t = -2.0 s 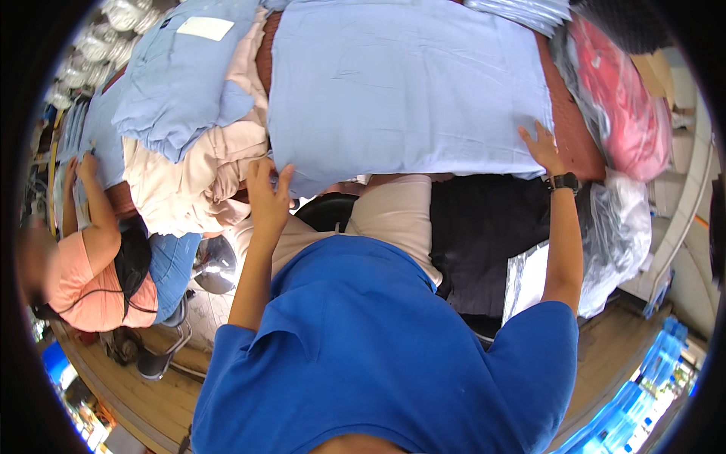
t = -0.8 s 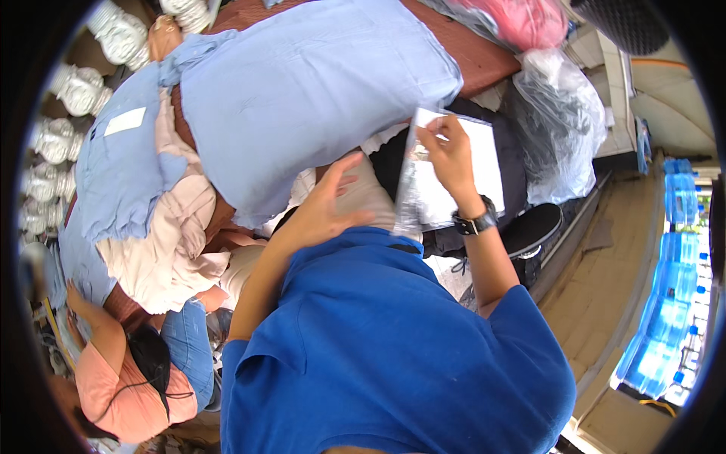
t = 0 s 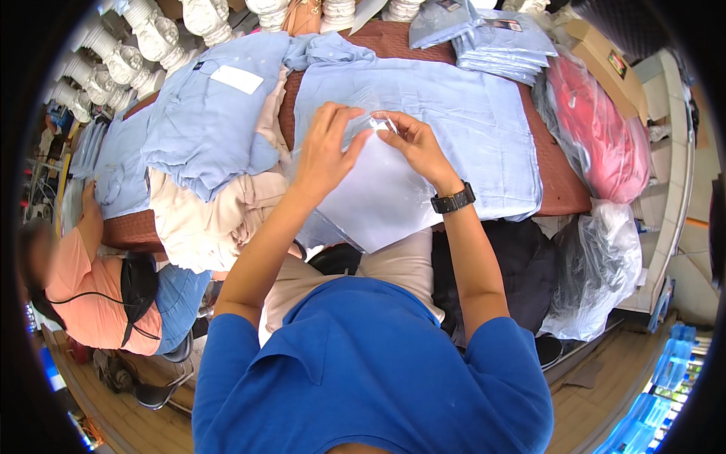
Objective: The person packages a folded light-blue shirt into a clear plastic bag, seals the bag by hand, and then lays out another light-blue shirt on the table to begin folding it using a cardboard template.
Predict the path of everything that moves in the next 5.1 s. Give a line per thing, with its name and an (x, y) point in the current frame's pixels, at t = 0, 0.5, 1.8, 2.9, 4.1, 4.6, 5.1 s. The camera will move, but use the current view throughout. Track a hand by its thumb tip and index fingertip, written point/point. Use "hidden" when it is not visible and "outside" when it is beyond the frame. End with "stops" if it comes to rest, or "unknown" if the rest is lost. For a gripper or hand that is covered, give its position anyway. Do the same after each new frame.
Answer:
white and tan cardboard sheet: (374, 191) (374, 192) (381, 204) (390, 204) (409, 200) (414, 185) (411, 185)
clear plastic bag: (368, 176) (370, 178) (378, 179) (385, 178) (395, 180) (399, 171) (400, 175)
left hand: (363, 128)/(355, 108) (369, 111)/(367, 109) (351, 101)/(345, 104) (333, 108)/(332, 117) (330, 117)/(324, 117) (362, 121)/(363, 114) (380, 145)/(379, 142)
right hand: (381, 132)/(374, 118) (383, 138)/(375, 122) (405, 131)/(418, 108) (416, 136)/(431, 111) (417, 126)/(423, 99) (412, 118)/(411, 103) (420, 119)/(421, 106)

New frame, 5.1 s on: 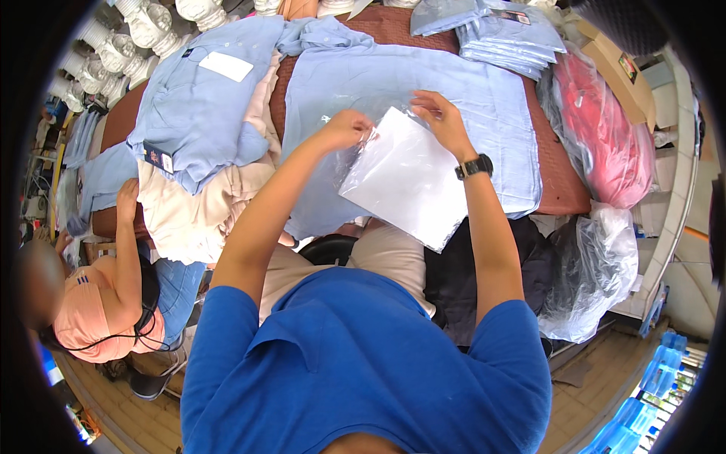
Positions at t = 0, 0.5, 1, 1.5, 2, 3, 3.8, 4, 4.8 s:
white and tan cardboard sheet: (406, 178) (382, 140) (332, 115) (339, 122) (339, 122) (339, 122) (333, 121) (327, 127) (380, 61)
clear plastic bag: (395, 168) (423, 167) (485, 170) (480, 152) (523, 40) (509, 15) (499, 17) stops
left hand: (375, 136)/(374, 133) (340, 99)/(335, 96) (290, 81)/(280, 68) (416, 125)/(428, 117) (459, 35)/(469, 20) outside (300, 81)/(295, 63) (276, 106)/(266, 88) (289, 144)/(287, 126)
right hand: (418, 110)/(419, 96) (470, 157)/(470, 152) (536, 154)/(537, 148) (541, 140)/(541, 139) (583, 30)/(584, 34) (498, 15)/(506, 12) (477, 31)/(484, 17) (391, 99)/(394, 78) (421, 102)/(398, 75)

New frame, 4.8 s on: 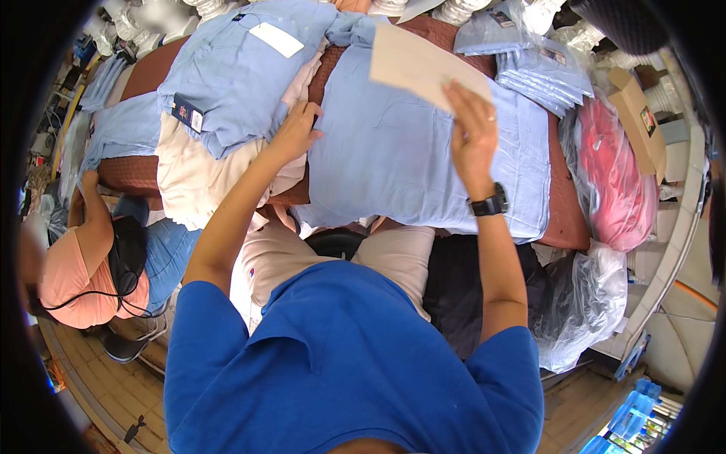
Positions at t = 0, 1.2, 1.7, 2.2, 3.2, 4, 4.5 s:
white and tan cardboard sheet: (429, 70) (372, 125) stops
left hand: (318, 130)/(321, 112) (326, 122)/(319, 117) (329, 124)/(319, 116) (325, 121)/(315, 120) (364, 146)/(374, 126) (332, 126)/(326, 100) (320, 134)/(317, 112)
right hand: (460, 117)/(446, 87) (380, 169)/(365, 143) (383, 163)/(374, 137) (392, 161)/(393, 140) (390, 164)/(392, 142) (399, 161)/(404, 140) (401, 160)/(403, 139)

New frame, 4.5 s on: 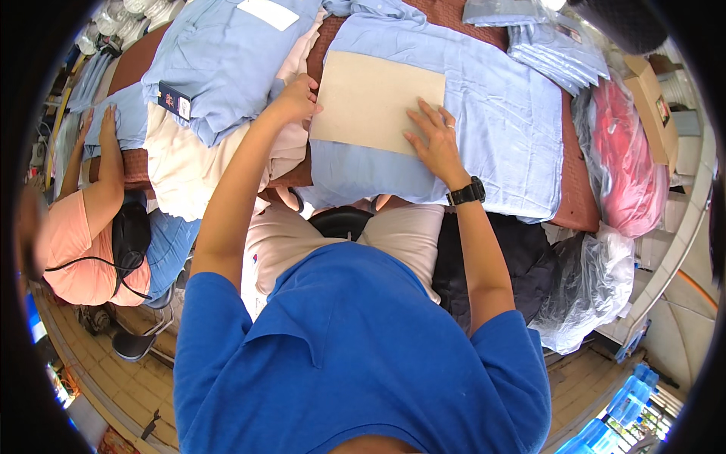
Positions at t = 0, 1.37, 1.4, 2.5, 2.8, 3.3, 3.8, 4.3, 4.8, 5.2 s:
white and tan cardboard sheet: (379, 103) (382, 105) (382, 104) (383, 107) (383, 106) (384, 107) (383, 108) (385, 107) (384, 100) (431, 83)
left hand: (321, 109)/(316, 86) (356, 105)/(351, 72) (354, 104)/(345, 72) (347, 117)/(344, 93) unknown
right hand: (410, 135)/(411, 113) (433, 138)/(443, 132) (433, 138)/(444, 132) (428, 141)/(441, 132) (432, 139)/(441, 131) (431, 138)/(439, 130) (390, 183)/(397, 171) (357, 195)/(360, 180) (375, 154)/(368, 139) (414, 128)/(426, 116)

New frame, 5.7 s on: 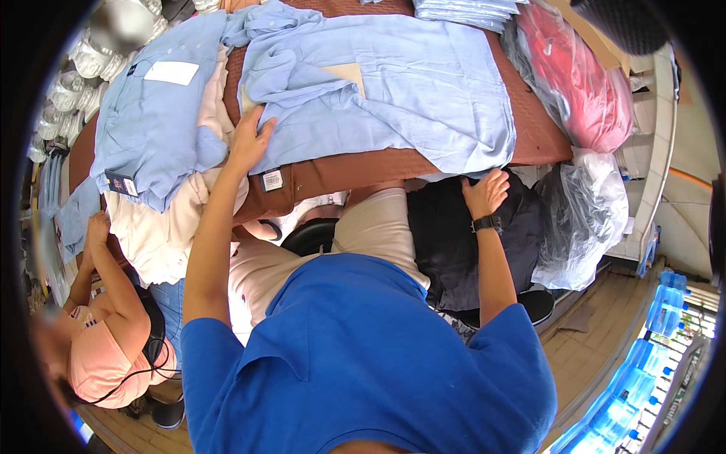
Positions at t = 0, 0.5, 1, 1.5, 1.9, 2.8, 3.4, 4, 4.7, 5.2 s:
white and tan cardboard sheet: (344, 75) (340, 76) (340, 75) (344, 74) (294, 86) stops
left hand: (273, 119)/(265, 108) (271, 119)/(263, 108) (266, 119)/(259, 115) (268, 116)/(258, 113) (264, 117)/(269, 112) (284, 118)/(270, 99) (278, 120)/(268, 109) (270, 127)/(263, 117) (270, 122)/(275, 103) (296, 109)/(280, 88)
right hand: (471, 179)/(493, 175) (529, 161)/(533, 159) (513, 126)/(518, 126) (492, 105)/(499, 93) (427, 80)/(429, 69) (440, 83)/(431, 68) (426, 61)/(425, 54) (447, 112)/(450, 104) (333, 117)/(328, 99) (316, 40)/(322, 21)

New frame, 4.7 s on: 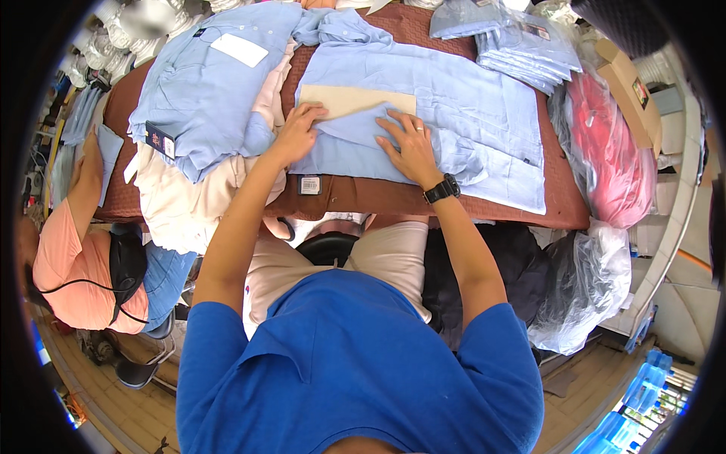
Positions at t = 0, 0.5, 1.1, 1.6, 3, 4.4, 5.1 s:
light-blue long-sleeved shirt: (431, 123) (418, 122) (412, 119) (421, 138) (426, 142) stops
left hand: (321, 127)/(330, 110) (350, 122)/(340, 97) (333, 120)/(336, 98) (323, 119)/(327, 104) (314, 120)/(320, 102) stops
right hand: (382, 140)/(382, 122) (384, 61)/(393, 45) (380, 47)/(387, 40) (486, 101)/(477, 92) (542, 154)/(543, 158) (542, 208)/(539, 197) (543, 146)/(545, 147)

